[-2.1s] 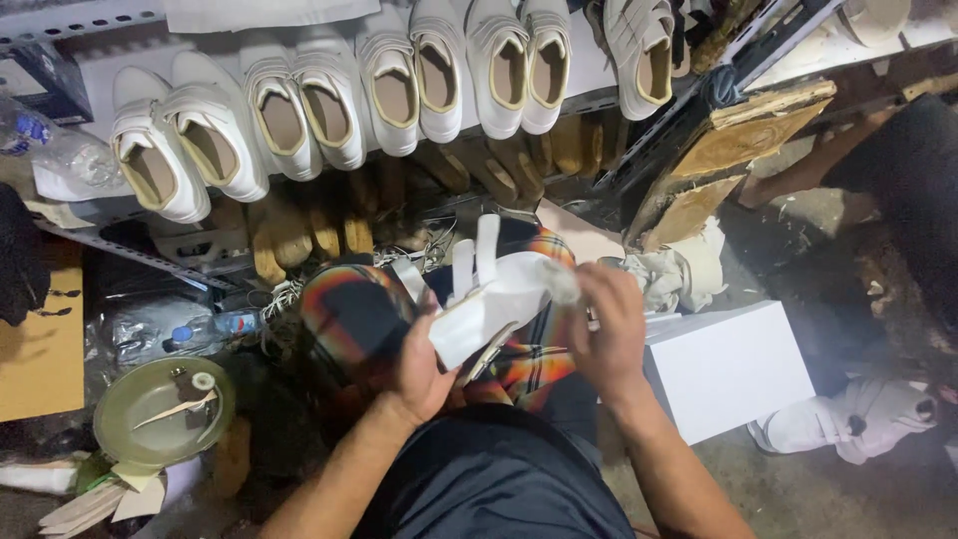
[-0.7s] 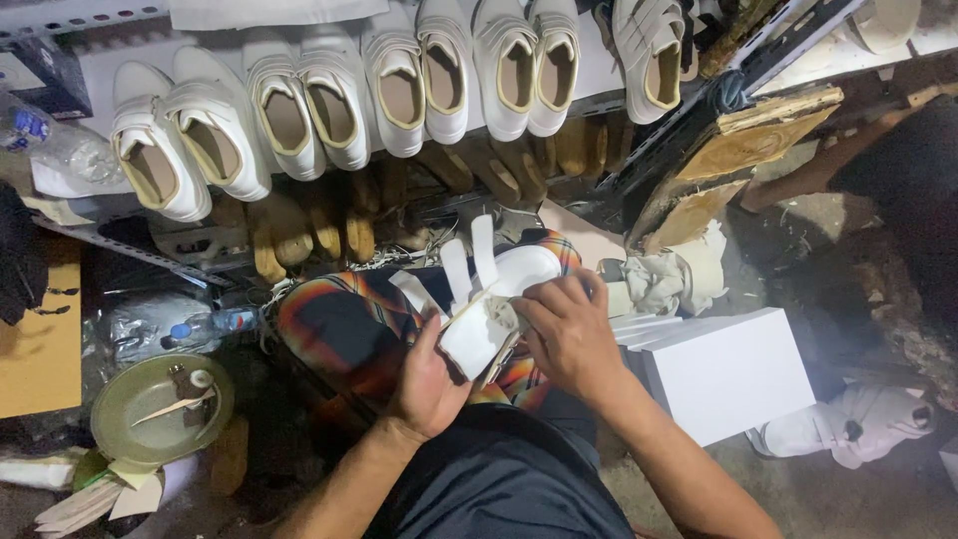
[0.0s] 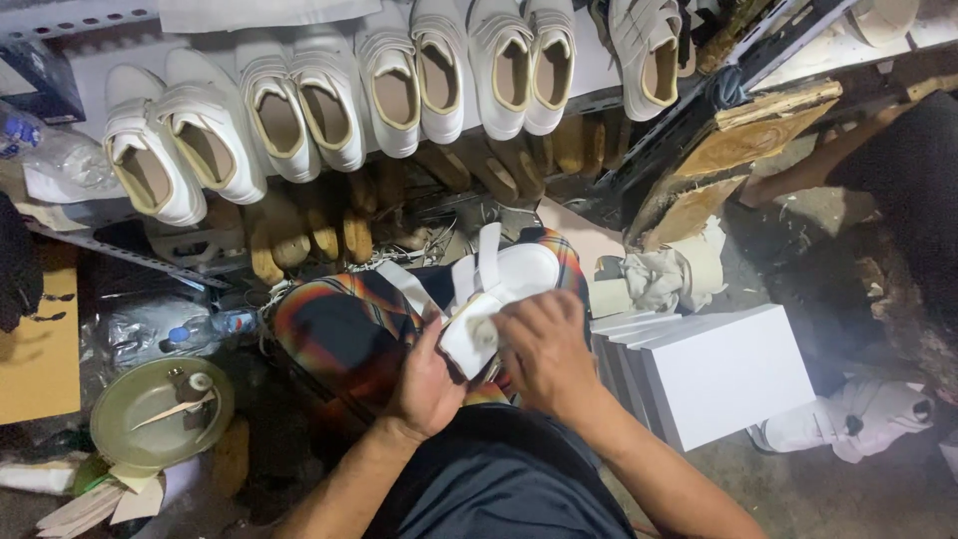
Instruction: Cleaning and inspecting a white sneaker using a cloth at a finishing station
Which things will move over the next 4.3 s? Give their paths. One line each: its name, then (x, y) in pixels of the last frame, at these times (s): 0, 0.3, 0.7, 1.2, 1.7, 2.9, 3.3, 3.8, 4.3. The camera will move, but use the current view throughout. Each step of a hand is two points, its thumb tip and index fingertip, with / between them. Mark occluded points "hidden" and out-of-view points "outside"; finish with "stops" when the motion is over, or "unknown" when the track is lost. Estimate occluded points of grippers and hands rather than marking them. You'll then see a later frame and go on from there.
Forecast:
small grayish cleaning cloth: (482, 329) (524, 289) (465, 312) (464, 307) (486, 348) (489, 317) (484, 317) (484, 323) (516, 296)
left hand: (440, 307)/(484, 297) (431, 302)/(481, 290) (432, 303)/(478, 294) (421, 290)/(482, 285) (419, 292)/(493, 294) (416, 301)/(474, 280) (418, 300)/(486, 280) (422, 303)/(478, 279) (411, 296)/(471, 276)
right hand: (508, 339)/(489, 328) (553, 302)/(538, 285) (495, 328)/(473, 321) (491, 330)/(476, 333) (492, 366)/(480, 366) (511, 328)/(494, 314) (507, 320)/(491, 310) (501, 330)/(491, 318) (536, 307)/(523, 292)

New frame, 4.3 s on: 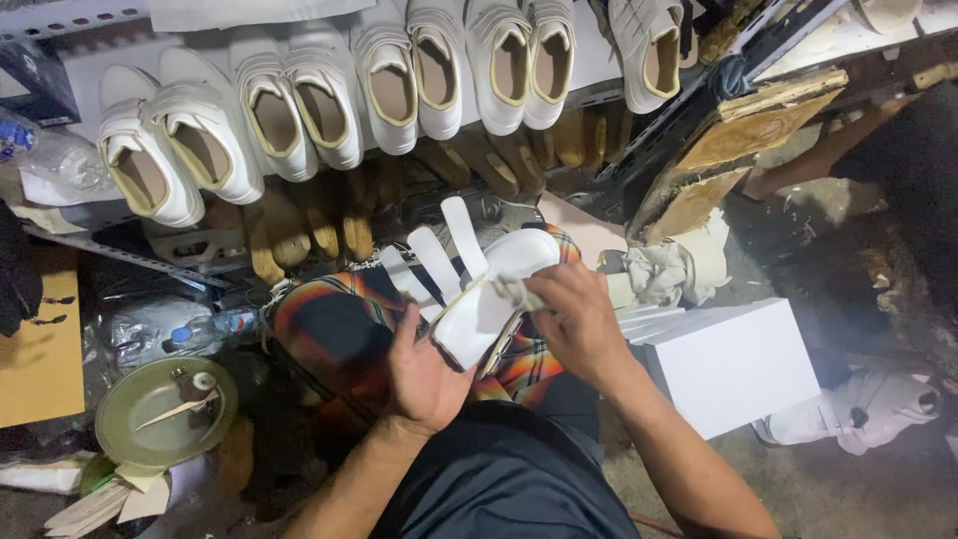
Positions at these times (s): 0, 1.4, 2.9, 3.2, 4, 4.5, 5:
small grayish cleaning cloth: (516, 293) (492, 317) (515, 296) (494, 312) (531, 270) (507, 284) (511, 286)
right hand: (537, 305)/(523, 289) (516, 324)/(494, 312) (522, 299)/(517, 289) (513, 316)/(502, 304) (543, 289)/(538, 270) (520, 301)/(502, 291) (521, 302)/(514, 301)

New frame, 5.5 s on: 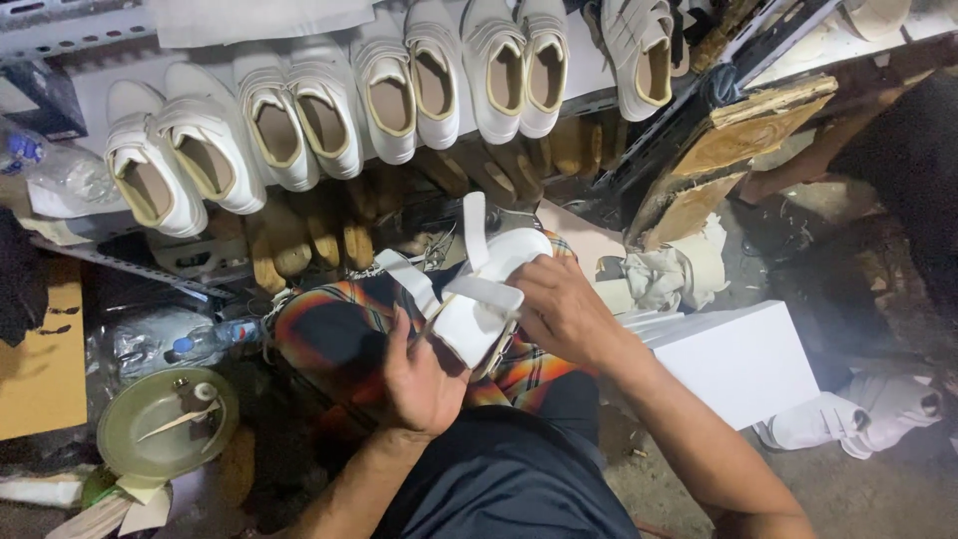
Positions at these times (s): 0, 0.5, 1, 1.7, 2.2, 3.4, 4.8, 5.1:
small grayish cleaning cloth: (509, 289) (541, 271) (501, 292) (498, 323) (527, 277) (500, 310) (510, 265) (503, 283)
left hand: (395, 298)/(456, 269) (392, 298)/(447, 274) (395, 297)/(456, 269) (390, 297)/(452, 269) (389, 299)/(445, 274) (381, 283)/(458, 271) (385, 287)/(457, 269) (372, 282)/(458, 266)
right hand: (519, 302)/(515, 308) (547, 286)/(534, 279) (514, 305)/(505, 301) (514, 321)/(507, 320) (540, 288)/(521, 278) (523, 308)/(513, 308) (523, 272)/(519, 267) (522, 292)/(509, 278)

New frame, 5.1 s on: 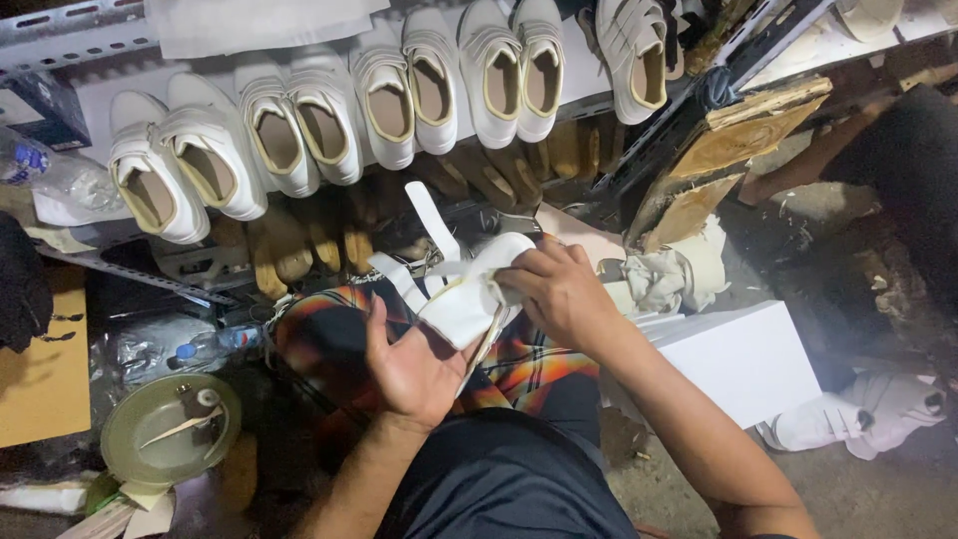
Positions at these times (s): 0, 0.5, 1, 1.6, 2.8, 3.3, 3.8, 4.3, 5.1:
white sneaker with open straps: (474, 295) (475, 296) (464, 290) (471, 289) (457, 404) (446, 392) (430, 336) (414, 340) (418, 338)
small grayish cleaning cloth: (501, 287) (502, 284) (529, 293) (555, 212) (446, 327) (437, 316) (481, 311) (524, 307) (497, 353)
left hand: (372, 287)/(457, 271) (381, 292)/(454, 274) (359, 293)/(431, 271) (366, 298)/(428, 269) (422, 389)/(428, 352) (414, 469)/(414, 442) (401, 389)/(450, 339) (413, 379)/(430, 329) (428, 373)/(429, 325)
right hand: (520, 296)/(507, 283) (507, 284)/(502, 279) (540, 301)/(530, 291) (561, 229)/(550, 221) (452, 364)/(431, 332) (437, 332)/(418, 317) (445, 290)/(436, 282) (528, 294)/(520, 282) (512, 360)/(493, 346)

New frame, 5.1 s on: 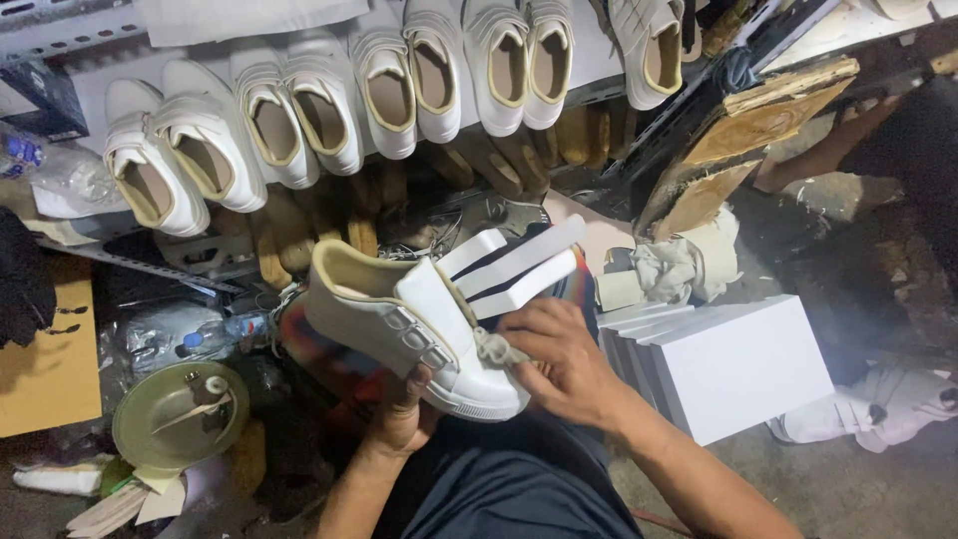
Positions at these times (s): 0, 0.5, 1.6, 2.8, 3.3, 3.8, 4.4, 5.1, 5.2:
white sneaker with open straps: (419, 332) (416, 326) (421, 322) (410, 317) (400, 317) (397, 308) (395, 299) (401, 299) (419, 306)
small grayish cleaning cloth: (498, 352) (489, 368) (495, 365) (504, 349) (497, 335) (514, 306) (489, 339) (498, 338) (516, 337)
left hand: (429, 369)/(431, 318) (426, 362)/(451, 329) (429, 357)/(443, 317) (418, 359)/(430, 319) (424, 358)/(429, 313) (407, 323)/(407, 289) (433, 311)/(415, 289) (424, 310)/(429, 302) (389, 323)/(396, 317)
right hand: (513, 360)/(494, 344) (508, 382)/(482, 365) (513, 371)/(483, 359) (516, 359)/(488, 348) (511, 354)/(485, 344) (534, 327)/(529, 355) (502, 363)/(488, 329) (501, 365)/(497, 320) (520, 364)/(514, 320)

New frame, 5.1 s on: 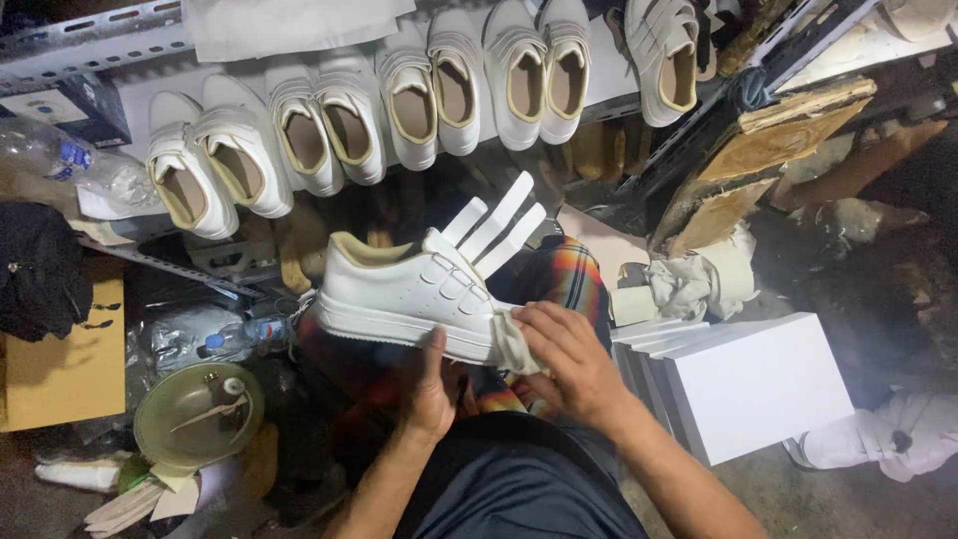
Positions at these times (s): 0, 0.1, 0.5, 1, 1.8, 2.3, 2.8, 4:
white sneaker with open straps: (419, 304) (436, 311) (451, 309) (463, 316) (459, 302) (461, 298) (452, 308) (452, 301)
small grayish cleaning cloth: (512, 343) (530, 343) (527, 324) (526, 316) (476, 319) (457, 325) (483, 292) (450, 317)
left hand: (441, 315)/(446, 308) (406, 328)/(413, 322) (389, 338)/(418, 305) (431, 351)/(434, 319) (457, 347)/(440, 298) (448, 351)/(444, 297) (451, 353)/(433, 301) (475, 335)/(465, 311)
right hand: (515, 370)/(512, 326) (533, 369)/(528, 326) (518, 359)/(530, 308) (528, 328)/(530, 307) (480, 330)/(472, 309) (463, 341)/(450, 308) (497, 296)/(483, 271) (482, 348)/(453, 311)

